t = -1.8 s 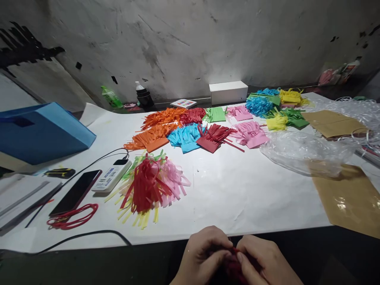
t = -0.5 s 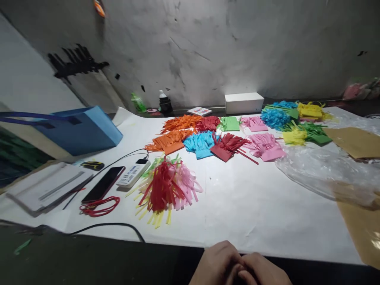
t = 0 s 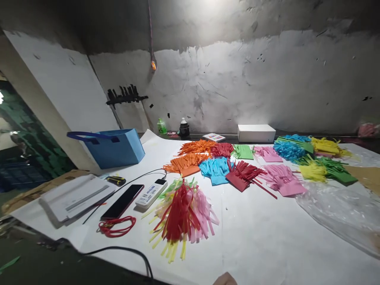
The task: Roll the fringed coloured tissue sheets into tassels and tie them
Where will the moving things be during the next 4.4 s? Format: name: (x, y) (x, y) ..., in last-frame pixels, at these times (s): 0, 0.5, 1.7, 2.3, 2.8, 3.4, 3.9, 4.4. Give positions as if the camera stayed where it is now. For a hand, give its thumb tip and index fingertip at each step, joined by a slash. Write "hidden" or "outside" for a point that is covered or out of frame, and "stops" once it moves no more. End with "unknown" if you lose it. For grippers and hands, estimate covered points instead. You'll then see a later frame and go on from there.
stack of blue fringed sheets: (216, 169) (216, 169) (251, 227) (261, 235) (263, 226) (265, 221) (266, 217) (266, 218)
blue fringed tissue sheet: hidden hidden hidden hidden (262, 227) (268, 258) (270, 260) (271, 269)

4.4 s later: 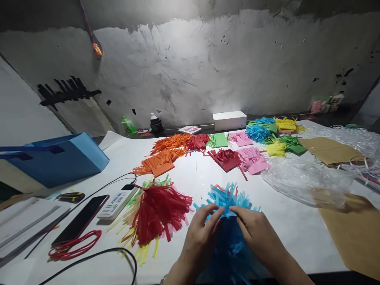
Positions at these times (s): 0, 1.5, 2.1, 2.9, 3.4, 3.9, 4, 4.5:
stack of blue fringed sheets: (227, 202) (202, 160) stops
blue fringed tissue sheet: (230, 245) hidden (284, 221) (276, 229) (268, 234) (244, 240) (239, 236) (224, 235)
left hand: (217, 221)/(226, 211) (228, 188)/(223, 168) (227, 235)/(234, 223) unknown

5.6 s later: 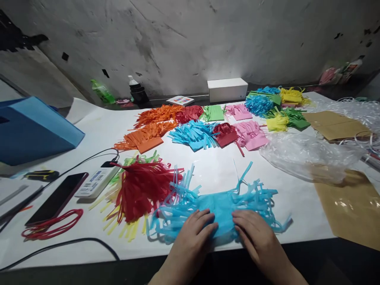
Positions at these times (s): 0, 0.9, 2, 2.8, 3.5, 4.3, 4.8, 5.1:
blue fringed tissue sheet: (221, 212) (220, 213) (217, 218) (213, 209) (205, 211) (211, 210) (207, 210) (207, 210)
left hand: (208, 233)/(219, 226) (207, 231)/(217, 229) (211, 245)/(215, 236) (200, 205)/(199, 206) (179, 199)/(184, 189) (196, 214)/(199, 219) (199, 213)/(197, 209) (204, 216)/(204, 222)
right hand: (238, 231)/(230, 222) (235, 234)/(227, 234) (231, 230)/(223, 232) (224, 197)/(225, 204) (219, 211)/(214, 218) (223, 204)/(225, 211) (216, 212)/(215, 218) (213, 216)/(214, 223)

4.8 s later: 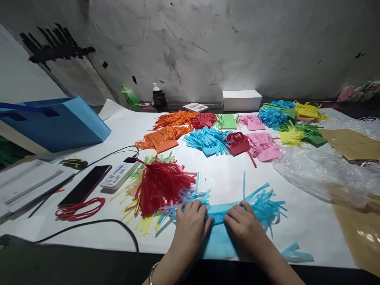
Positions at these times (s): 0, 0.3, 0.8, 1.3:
left hand: (209, 217)/(208, 213) (216, 221)/(215, 227) (207, 215)/(208, 217) (215, 216)/(217, 222)
right hand: (229, 218)/(227, 224) (225, 221)/(225, 229) (237, 211)/(236, 215) (223, 216)/(222, 225)

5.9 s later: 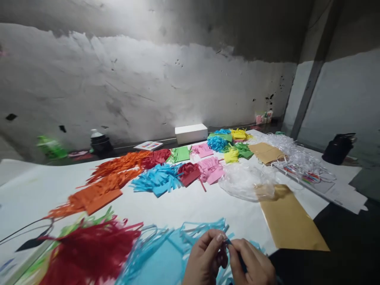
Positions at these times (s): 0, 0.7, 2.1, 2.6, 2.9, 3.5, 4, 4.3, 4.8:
blue fringed tissue sheet: (227, 252) outside outside outside outside (43, 270) stops
blue fringed tissue sheet: (166, 261) (166, 261) (166, 261) (166, 261) (166, 261) (172, 282) (183, 279) (180, 277) (188, 272)
left hand: (223, 234)/(224, 241) outside outside outside outside outside/(160, 258) outside outside outside
right hand: (229, 252)/(222, 258) outside outside unknown

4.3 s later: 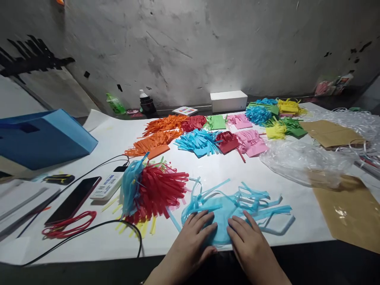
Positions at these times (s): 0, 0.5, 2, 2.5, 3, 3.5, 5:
blue fringed tissue sheet: (222, 219) (228, 218) (220, 222) (214, 221) (221, 223) (223, 216) (219, 228)
left hand: (212, 247)/(219, 227) (199, 228)/(215, 224) (207, 210)/(207, 196) (201, 252)/(201, 258) (214, 233)/(218, 238) (208, 209)/(208, 216) (214, 226)/(217, 232)
right hand: (236, 236)/(225, 229) (267, 214)/(253, 202) (235, 242)/(224, 233) (235, 235)/(224, 227) (239, 235)/(231, 234) (234, 208)/(231, 205) (224, 230)/(222, 229)

